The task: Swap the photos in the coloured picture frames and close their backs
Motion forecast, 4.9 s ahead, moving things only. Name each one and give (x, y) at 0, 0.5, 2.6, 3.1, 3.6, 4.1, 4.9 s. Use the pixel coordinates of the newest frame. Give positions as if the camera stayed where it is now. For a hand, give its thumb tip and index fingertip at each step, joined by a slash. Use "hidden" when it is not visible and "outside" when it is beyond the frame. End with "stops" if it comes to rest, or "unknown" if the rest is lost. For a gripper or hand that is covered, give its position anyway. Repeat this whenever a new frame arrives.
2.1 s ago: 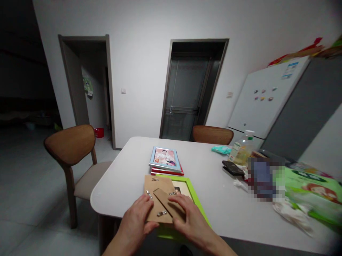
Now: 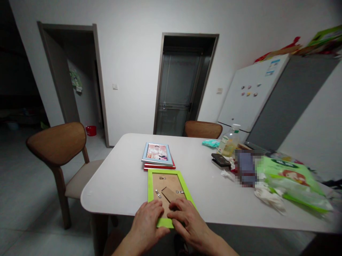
green picture frame: (168, 196) (169, 195) (168, 196) (170, 196) (174, 193) (207, 187) (202, 185)
brown backing board of green frame: (168, 195) (168, 194) (168, 193) (170, 195) (174, 191) hidden hidden
left hand: (167, 233)/(166, 212) (166, 235)/(165, 212) (165, 230)/(173, 215) (166, 231)/(175, 213) (187, 218)/(194, 202) (191, 196)/(187, 177) (167, 179)/(163, 172)
right hand: (174, 218)/(168, 220) (159, 197)/(156, 198) (182, 220)/(170, 210) (183, 218)/(175, 209) (202, 198)/(195, 193) (219, 189)/(219, 183) (187, 170)/(186, 165)

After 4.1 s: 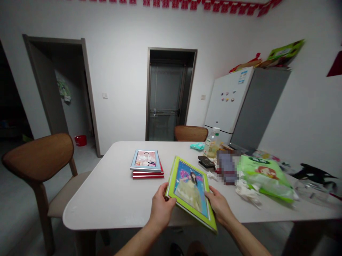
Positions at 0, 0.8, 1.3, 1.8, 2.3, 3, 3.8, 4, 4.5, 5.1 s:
light blue picture frame: (146, 159) (146, 159) (143, 165) (155, 177) (149, 207) (148, 205) (144, 204) stops
left hand: (175, 200)/(171, 182) (155, 186)/(151, 180) (142, 175)/(143, 176) (149, 197)/(150, 182) (153, 236)/(161, 222) (144, 237)/(152, 219) (143, 243)/(143, 227) (142, 242)/(143, 226) (142, 244)/(144, 223) (141, 244)/(144, 225)
right hand: (203, 191)/(204, 185) (174, 175)/(173, 170) (147, 182)/(146, 176) (168, 171)/(163, 165) (165, 199)/(159, 194) (164, 198)/(160, 196) (146, 208)/(142, 208) (138, 203)/(136, 202) (143, 187)/(142, 188) (147, 192)/(145, 188)

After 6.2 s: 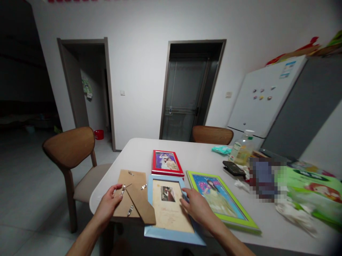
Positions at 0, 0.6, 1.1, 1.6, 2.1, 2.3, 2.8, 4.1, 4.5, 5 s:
light blue picture frame: (172, 207) (172, 207) (177, 202) (179, 205) (174, 207) stops
pink photo with cream card: (170, 206) (170, 206) (173, 199) (150, 193) (146, 201) (147, 202) (152, 185) (173, 203) stops
left hand: (126, 195)/(123, 186) (123, 195)/(125, 186) (175, 224)/(171, 198) (145, 198)/(143, 186) (132, 213)/(130, 205) (137, 216)/(135, 206) (148, 199)/(151, 184) (165, 230)/(169, 221) (162, 226)/(167, 224) (113, 220)/(118, 202)
right hand: (182, 198)/(180, 189) (187, 200)/(183, 190) (188, 191)/(189, 177) (192, 195)/(190, 183) (187, 198)/(185, 196) (177, 197)/(175, 187) (160, 182)/(162, 170) (182, 193)/(178, 183) (178, 196)/(175, 193) (129, 215)/(130, 197)

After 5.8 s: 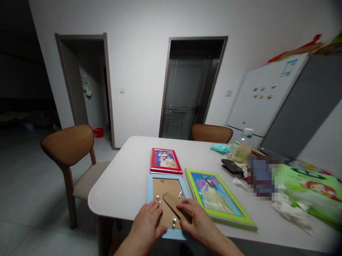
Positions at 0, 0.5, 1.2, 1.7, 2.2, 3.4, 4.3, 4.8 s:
light blue picture frame: (170, 204) (172, 203) (169, 202) (169, 202) (168, 202) (172, 209) (214, 188) (213, 192)
brown backing board of blue frame: (168, 203) (172, 202) (169, 200) (167, 200) (165, 199) (172, 209) hidden hidden
left hand: (164, 230)/(165, 213) (169, 241)/(166, 221) (168, 238)/(165, 218) (167, 241)/(166, 217) (166, 241)/(165, 223) (169, 244)/(171, 221) (198, 196)/(187, 179) (192, 202)/(184, 188)
right hand: (184, 220)/(175, 209) (183, 198)/(179, 195) (177, 227)/(168, 225) (163, 204)/(158, 203) (159, 200)/(156, 201) (165, 177)/(166, 178) (219, 183)/(219, 177) (216, 181)/(214, 175)

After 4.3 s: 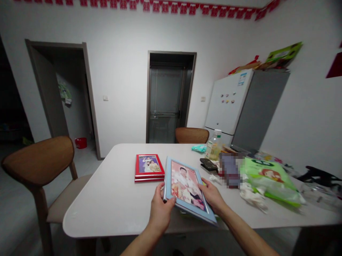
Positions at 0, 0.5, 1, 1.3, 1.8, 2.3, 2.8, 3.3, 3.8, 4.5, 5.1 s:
red picture frame: (149, 166) (149, 166) (149, 169) (145, 179) (150, 192) (147, 210) stops
brown backing board of red frame: hidden hidden hidden hidden (126, 193) (138, 208) (139, 209) (139, 209) (131, 207) (137, 210) (133, 209)
purple wedding photo with cream card: (149, 165) (149, 165) (148, 167) (145, 177) hidden hidden hidden hidden hidden hidden hidden
left hand: (175, 198)/(166, 183) (173, 205)/(166, 191) (143, 189)/(141, 190) (140, 187)/(141, 186) (146, 221)/(150, 201) (159, 238)/(164, 229) (147, 250)/(148, 226) (144, 252)/(144, 224) (141, 253)/(139, 232) (143, 255)/(139, 236) (144, 254)/(141, 233)
right hand: (196, 182)/(196, 176) (195, 180)/(193, 175) (149, 180)/(146, 178) (145, 197)/(140, 190) (162, 177)/(162, 168) (165, 206)/(157, 194) (164, 207)/(159, 206) (158, 200)/(156, 198) (142, 226)/(138, 230) (142, 192)/(142, 193) (148, 205)/(148, 199)

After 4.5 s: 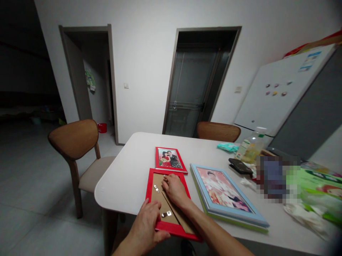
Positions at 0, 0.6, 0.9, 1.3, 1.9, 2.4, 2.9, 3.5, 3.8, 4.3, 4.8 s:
red picture frame: (172, 202) (171, 201) (171, 203) (177, 213) (172, 200) (176, 198) (175, 199) (173, 201) stops
brown backing board of red frame: (170, 201) (170, 200) (173, 199) (176, 193) (133, 192) (128, 190) stops
purple wedding photo with cream card: hidden hidden hidden hidden (171, 198) (173, 192) (144, 185) (146, 194) (147, 193) (148, 179) (178, 199)
left hand: (166, 239)/(162, 222) (167, 239)/(164, 219) (167, 233)/(165, 212) (161, 202)/(157, 187) (124, 189)/(123, 182) (168, 213)/(166, 190) (139, 189)/(137, 175) (132, 203)/(130, 192) (144, 213)/(144, 195) (147, 183)/(146, 175) (158, 206)/(156, 189)
right hand: (164, 181)/(163, 181) (172, 195)/(171, 189) (174, 204)/(170, 192) (175, 196)/(171, 185) (187, 195)/(183, 185) (186, 186)/(188, 171) (190, 190)/(186, 177) (187, 193)/(184, 189) (167, 191)/(165, 178) (164, 178)/(164, 171) (190, 190)/(183, 177)

